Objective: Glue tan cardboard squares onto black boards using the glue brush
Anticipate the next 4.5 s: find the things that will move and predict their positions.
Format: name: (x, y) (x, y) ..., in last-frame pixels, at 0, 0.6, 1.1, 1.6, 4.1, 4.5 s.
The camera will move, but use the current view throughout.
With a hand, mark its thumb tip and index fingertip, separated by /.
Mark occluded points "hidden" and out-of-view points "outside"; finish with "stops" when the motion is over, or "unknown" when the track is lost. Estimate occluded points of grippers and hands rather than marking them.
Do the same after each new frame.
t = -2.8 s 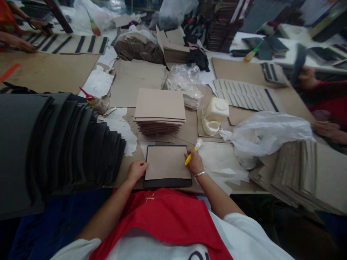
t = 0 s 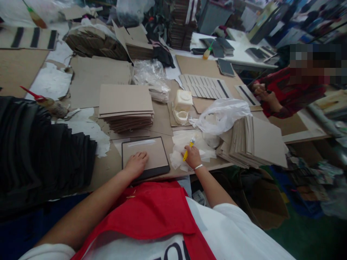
yellow-handled glue brush: (188, 151) (166, 146) (163, 136) (161, 136) (154, 141) (166, 144)
black board: outside outside outside outside (106, 163) (144, 158)
thin white strip: (178, 157) (153, 152) (142, 144) (143, 143) hidden hidden
left hand: (144, 163)/(149, 157) (153, 148)/(152, 151) (127, 145)/(125, 149) (128, 144)/(125, 143) (67, 176)/(62, 170) (124, 159)/(124, 162)
right hand: (183, 152)/(185, 149) (161, 150)/(162, 147) (157, 139)/(159, 136) (159, 139)/(158, 136) (145, 142)/(147, 140) (161, 146)/(163, 145)

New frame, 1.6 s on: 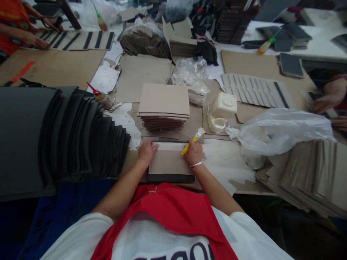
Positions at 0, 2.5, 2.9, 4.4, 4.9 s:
yellow-handled glue brush: (191, 143) (189, 153) (196, 153) (180, 156) (176, 140)
black board: (19, 137) (140, 166) (171, 163) stops
left hand: (157, 144)/(154, 142) (110, 172)/(106, 164) (152, 160)/(151, 162) (81, 190)/(82, 176) (180, 175)/(183, 167)
right hand: (188, 146)/(187, 142) (180, 152)/(182, 150) (190, 154)/(192, 153) (175, 155)/(174, 155) (174, 135)/(173, 136)

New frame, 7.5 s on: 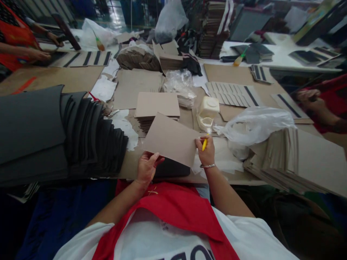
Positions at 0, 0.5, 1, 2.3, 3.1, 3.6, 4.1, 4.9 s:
yellow-handled glue brush: (205, 142) (192, 145) (189, 144) (188, 144) (188, 142) (176, 145) (181, 144) (195, 144)
tan cardboard square: (171, 139) (169, 154) stops
left hand: (157, 153)/(154, 152) (150, 160)/(147, 169) (150, 159)/(146, 167) (150, 159)/(146, 166) (151, 157)/(152, 152) (169, 157)/(165, 146) (167, 159)/(166, 149) (166, 162)/(171, 156)
right hand: (197, 139)/(201, 139) (187, 144)/(188, 144) (184, 145)/(185, 144) (183, 146)/(184, 145) (183, 146)/(185, 144) (174, 151)/(171, 148) (174, 145)/(176, 141) (191, 140)/(192, 142)

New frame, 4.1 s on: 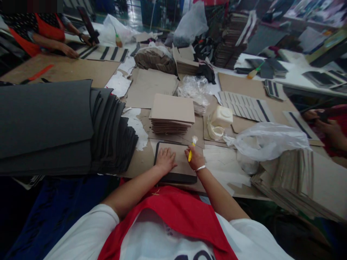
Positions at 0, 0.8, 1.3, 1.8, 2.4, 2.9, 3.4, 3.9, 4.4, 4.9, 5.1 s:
yellow-handled glue brush: (192, 150) (208, 152) (212, 176) (216, 171) (205, 152) (199, 149) (202, 150) (196, 148) (195, 147) (183, 150) (188, 152)
thin white strip: hidden hidden (205, 174) (207, 172) (182, 150) (178, 148) (180, 147) (177, 146) (178, 146) (179, 148) (179, 148)
left hand: (176, 164)/(175, 153) (175, 166)/(180, 161) (179, 168)/(181, 161) (186, 167)/(188, 155) (172, 152)/(169, 154) (165, 147)/(163, 146) (165, 149)/(164, 149) (164, 143)/(161, 146) (164, 143)/(161, 144) (174, 156)/(173, 148) (172, 160)/(170, 147)
right hand: (186, 151)/(187, 147) (204, 148)/(204, 150) (205, 179)/(206, 174) (209, 169)/(210, 167) (198, 149)/(203, 148) (192, 148)/(194, 147) (194, 150)/(197, 148) (190, 148)/(191, 146) (190, 148)/(190, 145) (181, 155)/(179, 149) (184, 157)/(182, 151)

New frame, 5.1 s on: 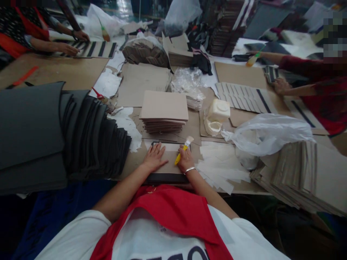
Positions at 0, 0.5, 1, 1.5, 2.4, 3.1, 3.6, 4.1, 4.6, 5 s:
yellow-handled glue brush: (183, 151) (196, 153) (182, 155) (145, 142) (192, 151) (177, 89) (164, 86) (187, 108) (224, 120) (208, 138)
tan cardboard square: (164, 105) (164, 105) (164, 105) (164, 105) (164, 105) (164, 105) (164, 105) (164, 105) (166, 104) (177, 115)
black board: (28, 124) (28, 124) outside outside (170, 160) (170, 176) stops
left hand: (167, 160)/(164, 147) outside/(7, 187) outside (6, 164)/(6, 144) (177, 182)/(179, 179) (176, 128)/(174, 113) (177, 133)/(174, 116) (174, 119)/(171, 112) (171, 111)/(169, 112) (168, 138)/(163, 133)
right hand: (179, 156)/(176, 151) (184, 154)/(189, 146) (170, 156)/(174, 149) (126, 150)/(130, 139) (185, 153)/(187, 150) (173, 81)/(172, 90) (162, 83)/(162, 89) (184, 108)/(183, 106) (218, 114)/(215, 110) (199, 133)/(203, 133)

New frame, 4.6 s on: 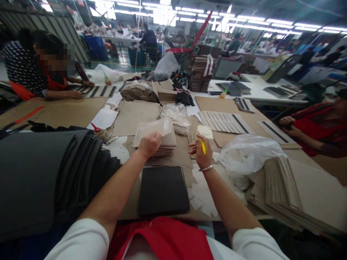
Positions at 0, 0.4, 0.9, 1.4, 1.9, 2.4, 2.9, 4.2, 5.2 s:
yellow-handled glue brush: (202, 144) (193, 161) (188, 180) (185, 181) (185, 181) (184, 179) (186, 173) (205, 192) (183, 180)
tan cardboard square: (155, 133) (164, 143) (162, 182) stops
thin white strip: hidden hidden hidden hidden hidden hidden hidden (195, 197) (170, 184)
left hand: (159, 139)/(158, 140) (155, 165)/(152, 160) (142, 184)/(140, 193) (143, 182)/(140, 191) (144, 183)/(140, 192) (144, 182)/(140, 191) (150, 185)/(156, 181) (154, 190)/(148, 176) (168, 185)/(167, 188)
right hand: (196, 140)/(195, 136) (185, 157)/(188, 157) (182, 179)/(184, 178) (181, 181)/(182, 181) (181, 182)/(181, 182) (181, 182)/(181, 181) (179, 178)/(183, 175) (201, 192)/(199, 188) (177, 187)/(178, 183)

